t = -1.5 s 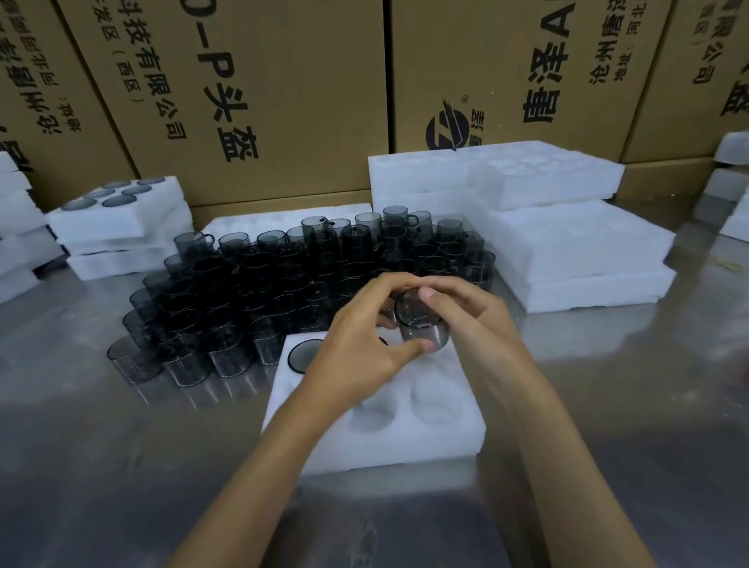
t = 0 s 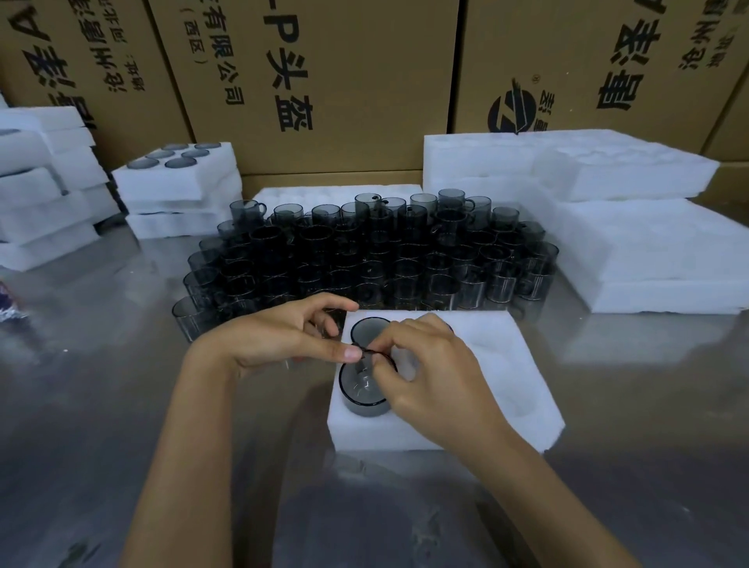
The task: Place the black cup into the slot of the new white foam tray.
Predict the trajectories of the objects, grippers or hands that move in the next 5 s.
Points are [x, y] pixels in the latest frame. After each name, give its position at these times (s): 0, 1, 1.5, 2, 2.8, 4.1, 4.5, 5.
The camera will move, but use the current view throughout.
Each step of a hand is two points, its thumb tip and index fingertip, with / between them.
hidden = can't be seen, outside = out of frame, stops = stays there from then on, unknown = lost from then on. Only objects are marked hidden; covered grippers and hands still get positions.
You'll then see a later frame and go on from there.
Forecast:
smoky black glass cup: [367, 384] [385, 390] stops
smoky black glass cup: hidden [320, 315] [324, 269] [438, 280] [486, 315] [482, 336] stops
smoky black glass cup: hidden hidden hidden hidden hidden [368, 295] [369, 274] [434, 257]
left hand: [358, 358]/[367, 312] [332, 326]/[331, 304] [338, 285]/[338, 271] [424, 306]/[437, 246] [484, 337]/[483, 269] [349, 323]/[368, 311] [355, 281]/[365, 280] [435, 286]/[439, 282]
right hand: [374, 357]/[371, 359] [451, 299]/[436, 297] [459, 304]/[443, 302] [449, 286]/[455, 301] [510, 276]/[522, 313] [501, 308]/[493, 317] [507, 308]/[499, 312] [440, 292]/[443, 297]

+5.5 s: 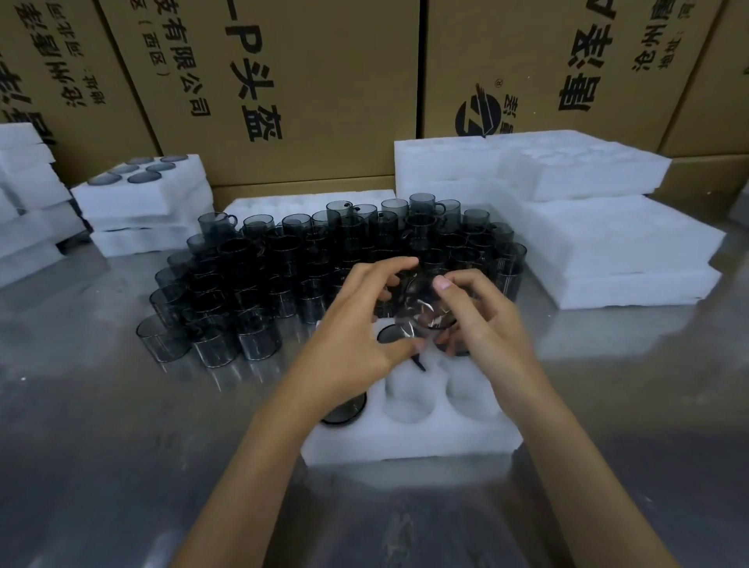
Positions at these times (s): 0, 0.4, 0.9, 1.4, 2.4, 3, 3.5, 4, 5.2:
smoky black glass cup: [426, 303] [396, 366] [408, 381] [402, 392] [417, 404] stops
smoky black glass cup: hidden hidden hidden hidden [306, 291] [431, 309] [475, 367] [477, 380] [477, 390]
left hand: [425, 343]/[420, 260] [405, 411]/[395, 336] [411, 429]/[411, 353] [397, 386]/[388, 308] [326, 302]/[316, 306] [454, 343]/[424, 269] [496, 406]/[469, 333] [513, 428]/[466, 354] [472, 364]/[451, 314]
right hand: [435, 282]/[432, 294] [396, 334]/[401, 355] [404, 348]/[428, 365] [409, 356]/[414, 327] [443, 314]/[437, 297] [442, 292]/[446, 292] [465, 320]/[455, 338] [458, 334]/[465, 351] [450, 346]/[449, 301]

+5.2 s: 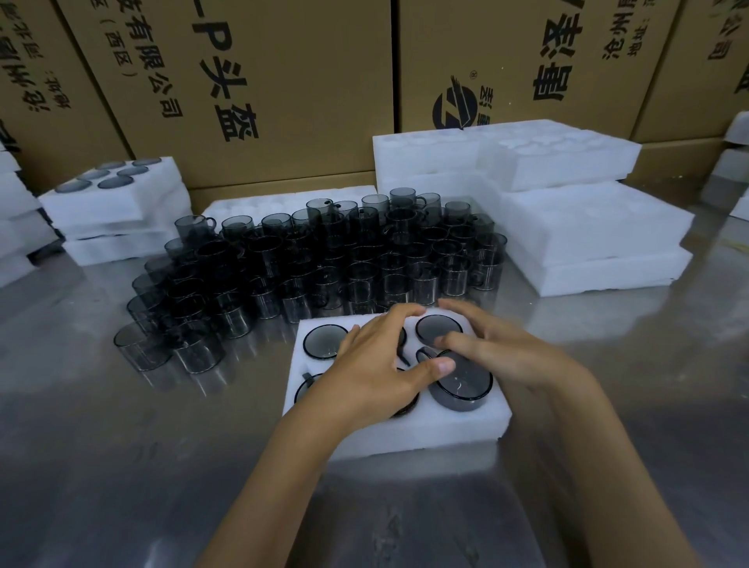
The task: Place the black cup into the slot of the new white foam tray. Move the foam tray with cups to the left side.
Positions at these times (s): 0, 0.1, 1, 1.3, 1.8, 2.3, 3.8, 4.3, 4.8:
white foam tray: [396, 384] [396, 384] [396, 384] [395, 383] [405, 343] [330, 246] [117, 152] [111, 157] [111, 157]
smoky black glass cup: [307, 390] [307, 390] [307, 390] [314, 380] [325, 364] [230, 216] hidden hidden hidden
smoky black glass cup: [439, 329] [439, 329] [439, 329] [439, 329] [466, 300] [409, 224] hidden hidden hidden
smoky black glass cup: [405, 402] [405, 402] [405, 402] [405, 402] [400, 366] [302, 239] hidden hidden hidden
smoky black glass cup: [460, 381] [460, 381] [457, 384] [457, 384] [480, 365] [388, 266] hidden hidden hidden
left hand: [453, 355]/[431, 307] [453, 355]/[424, 296] [448, 363]/[435, 312] [394, 326]/[367, 297] [330, 279]/[303, 246] [317, 261]/[304, 251] [198, 154]/[159, 136] [376, 192]/[351, 153] [429, 285]/[427, 238]
right hand: [432, 338]/[431, 294] [436, 340]/[432, 297] [437, 338]/[446, 298] [452, 346]/[446, 330] [481, 356]/[486, 295] [401, 269]/[407, 228] [360, 211]/[344, 205] [488, 234]/[489, 223] [553, 261]/[562, 229]

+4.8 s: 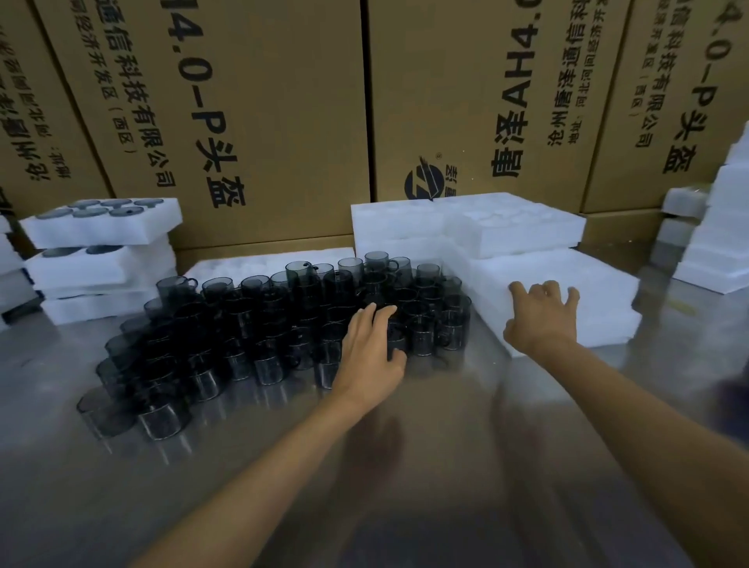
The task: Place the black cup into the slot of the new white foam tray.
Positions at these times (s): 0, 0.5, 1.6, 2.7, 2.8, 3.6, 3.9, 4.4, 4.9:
white foam tray: [552, 288] [468, 346] [364, 461] [362, 451] stops
smoky black glass cup: hidden hidden [363, 363] [305, 398] [306, 398] [306, 408] stops
smoky black glass cup: hidden hidden hidden hidden hidden [325, 363] [329, 361] [336, 334] [329, 376]
left hand: [395, 347]/[392, 302] [323, 379]/[327, 356] [299, 401]/[306, 389] [323, 422]/[313, 374] [323, 412]/[315, 375] [300, 405]/[318, 380] [301, 401]/[312, 381] [300, 398]/[307, 377] [328, 403]/[323, 352]
right hand: [510, 322]/[516, 293] [381, 367]/[401, 371] [381, 364]/[361, 362] [330, 379]/[319, 365] [329, 381]/[320, 367] [336, 376]/[325, 364] [333, 372]/[328, 368] [324, 348]/[328, 346] [317, 396]/[317, 381]

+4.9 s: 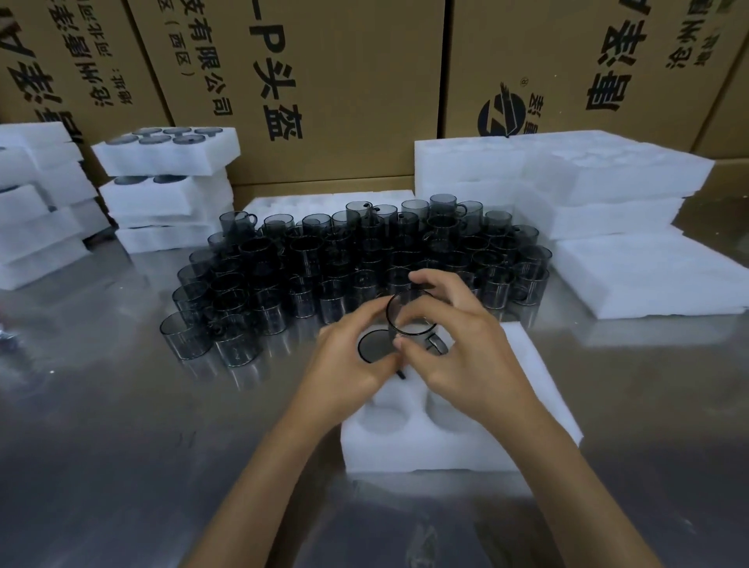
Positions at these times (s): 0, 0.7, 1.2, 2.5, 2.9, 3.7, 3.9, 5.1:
smoky black glass cup: [414, 321] [446, 339] [445, 345] [422, 346] stops
smoky black glass cup: hidden hidden [369, 300] [339, 305] [405, 270] [475, 337] [474, 339] [471, 344]
left hand: [406, 348]/[402, 295] [438, 360]/[437, 312] [433, 349]/[431, 320] [341, 315]/[340, 309] [413, 298]/[389, 232] [466, 343]/[466, 289] [469, 344]/[464, 295] [471, 350]/[467, 316]
right hand: [398, 340]/[399, 324] [457, 328]/[436, 303] [444, 339]/[437, 319] [483, 308]/[469, 303] [457, 297]/[454, 287] [480, 306]/[475, 318] [477, 311]/[471, 321] [473, 331]/[468, 320]

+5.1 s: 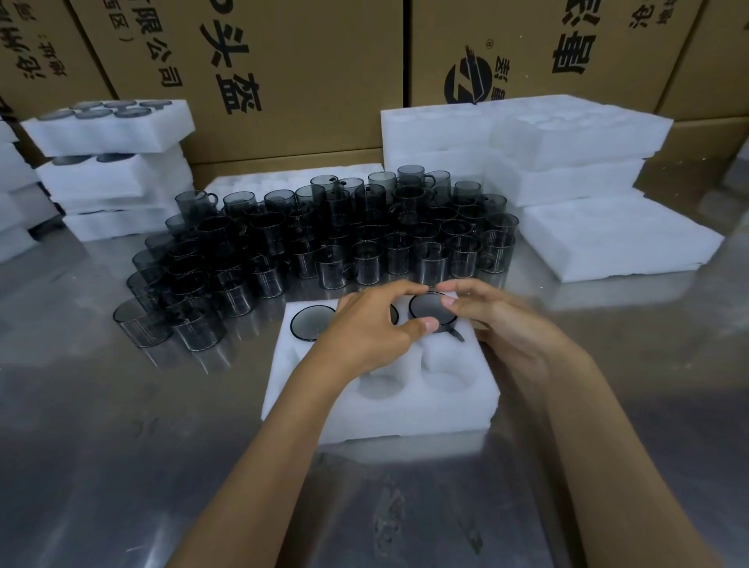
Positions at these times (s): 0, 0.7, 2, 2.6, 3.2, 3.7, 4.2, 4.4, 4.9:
smoky black glass cup: [432, 310] [431, 313] [414, 304] stops
smoky black glass cup: [431, 265] [431, 265] [428, 267] [439, 246] [421, 303] [432, 343] [429, 347] [429, 347] [429, 356]
left hand: [435, 317]/[431, 285] [424, 312]/[418, 290] [348, 303]/[358, 293] [349, 299]/[360, 290] [393, 285]/[403, 266] [412, 307]/[411, 313] [413, 313]/[412, 296] [417, 325]/[411, 287] [413, 342]/[394, 285]
right hand: [437, 298]/[433, 288] [437, 295]/[434, 292] [424, 278]/[436, 270] [424, 261]/[468, 255] [418, 325]/[411, 280] [424, 369]/[422, 319] [438, 307]/[431, 288] [439, 323]/[428, 296] [429, 322]/[427, 294]

